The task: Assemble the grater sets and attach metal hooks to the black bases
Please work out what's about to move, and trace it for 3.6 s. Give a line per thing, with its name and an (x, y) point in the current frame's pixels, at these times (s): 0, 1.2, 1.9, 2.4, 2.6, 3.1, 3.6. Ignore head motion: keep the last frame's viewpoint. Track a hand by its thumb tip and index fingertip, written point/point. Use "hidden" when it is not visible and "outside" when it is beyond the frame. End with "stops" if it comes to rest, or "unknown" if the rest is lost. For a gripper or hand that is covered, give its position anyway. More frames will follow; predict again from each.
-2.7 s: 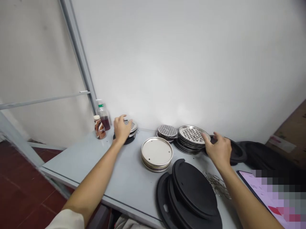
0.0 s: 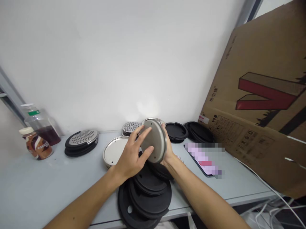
rimmed steel grater plate: (157, 140) (151, 134) (153, 131) (149, 136) (147, 138) (155, 124) (153, 125)
plain steel round lid: (154, 141) (115, 129) (119, 150) (114, 151) stops
grater disc with red label: hidden (143, 135) (147, 132) (140, 136) (135, 133) (127, 121) (130, 127)
left hand: (153, 148)/(152, 129) (105, 123)/(112, 122) (112, 142)/(116, 141) (140, 143)/(138, 131) (137, 143)/(138, 138) (125, 118)/(124, 119) (99, 126)/(95, 123)
right hand: (158, 124)/(143, 129) (166, 122)/(149, 122) (165, 123)/(155, 122) (158, 124)/(149, 124) (154, 128)/(149, 130) (164, 119)/(166, 117) (162, 126)/(166, 121)

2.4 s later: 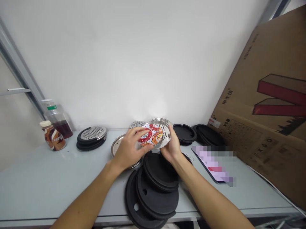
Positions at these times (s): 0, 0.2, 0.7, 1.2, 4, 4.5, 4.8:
rimmed steel grater plate: (157, 135) (157, 137) (162, 122) (150, 124) stops
grater disc with red label: (151, 135) (146, 132) (136, 120) (139, 125) stops
rimmed steel grater plate: (93, 133) (93, 133) (93, 133) (93, 133) (173, 135) (159, 141) (158, 137)
plain steel round lid: hidden hidden hidden hidden (169, 134) (157, 139) (133, 122)
left hand: (149, 142)/(147, 130) (146, 142)/(147, 137) (133, 117)/(132, 117) (108, 123)/(105, 120) (178, 163)/(172, 129) (160, 159)/(159, 134) (120, 124)/(132, 119)
right hand: (168, 124)/(158, 124) (163, 128)/(158, 129) (173, 120)/(175, 118) (170, 127)/(175, 122) (176, 125)/(159, 125) (173, 128)/(154, 130) (176, 124)/(157, 125)

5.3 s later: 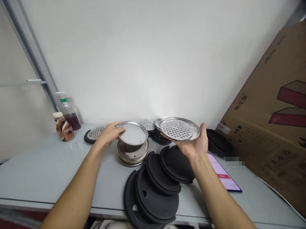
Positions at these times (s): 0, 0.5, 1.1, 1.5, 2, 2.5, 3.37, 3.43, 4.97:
rimmed steel grater plate: (180, 129) (172, 132) (168, 142) (171, 138) (172, 122) stops
plain steel round lid: (132, 134) (136, 144) stops
flat perforated grater disc: (177, 130) (163, 134) (153, 148) (141, 123) (145, 120) stops
left hand: (127, 128)/(127, 124) (155, 143)/(157, 128) (155, 158)/(155, 137) (135, 114)/(134, 122) (139, 115)/(137, 115) (124, 116)/(123, 115) (112, 123)/(113, 121) (113, 124)/(113, 121) unknown
right hand: (202, 121)/(182, 117) (181, 125)/(169, 122) (166, 129)/(156, 133) (172, 127)/(168, 128) (177, 123)/(181, 120) (177, 128)/(178, 127) (207, 183)/(200, 166) (204, 188)/(194, 171) (155, 132)/(159, 117)

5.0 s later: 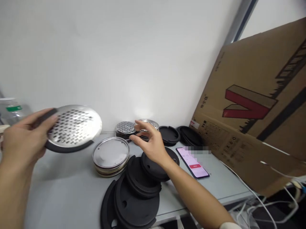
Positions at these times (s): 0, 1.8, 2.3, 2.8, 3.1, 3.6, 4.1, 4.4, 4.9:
rimmed steel grater plate: hidden (177, 126) (160, 135) (153, 135) (158, 132) (151, 119) (148, 125) stops
steel lid with orange label: hidden (176, 125) (156, 135) (131, 123) (123, 126) (113, 149) (114, 151) stops
flat perforated grater disc: hidden hidden hidden (131, 124) (123, 126) (114, 149) (115, 151) stops
right hand: (132, 137)/(135, 121) (175, 121)/(165, 126) (174, 125)/(151, 127) (170, 122)/(150, 123) (177, 120)/(160, 120) (158, 118)/(159, 114) (156, 122)/(158, 116) (162, 129)/(163, 125) (162, 129)/(162, 126)

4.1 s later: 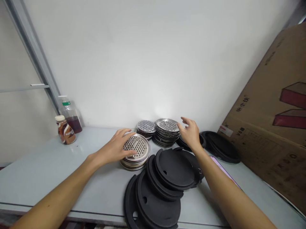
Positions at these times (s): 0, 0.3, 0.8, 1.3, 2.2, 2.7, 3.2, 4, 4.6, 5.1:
left hand: (136, 152)/(136, 135) (138, 156)/(141, 140) (137, 153)/(139, 138) (137, 156)/(141, 139) (127, 134)/(130, 132) (130, 136)/(132, 135) (130, 136)/(132, 137) (139, 155)/(141, 141) (143, 150)/(145, 142) (136, 138)/(138, 141)
right hand: (178, 123)/(180, 118) (186, 132)/(186, 127) (186, 131)/(185, 128) (185, 132)/(184, 129) (155, 155)/(148, 147) (144, 159)/(139, 162) (144, 158)/(139, 163) (172, 143)/(169, 139) (169, 145)/(165, 142) (170, 145)/(165, 143)

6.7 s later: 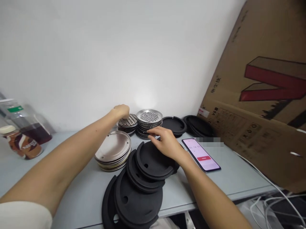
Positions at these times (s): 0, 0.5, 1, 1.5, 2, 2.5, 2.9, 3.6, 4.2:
black round base: (156, 160) (158, 159) (159, 151) (131, 131) (123, 177) (120, 188) (121, 193) (122, 182) (124, 180)
small metal hook: hidden hidden hidden (150, 117) (132, 143) (128, 152) (125, 152) (122, 148) (118, 149)
left hand: (134, 113)/(132, 110) (155, 160)/(153, 154) (158, 164)/(168, 154) (126, 129)/(125, 124) (119, 152)/(129, 139) (123, 161)/(127, 151) (124, 162)/(126, 153) (122, 158)/(122, 149) (126, 159)/(121, 148)
right hand: (150, 135)/(146, 133) (156, 140)/(157, 140) unknown

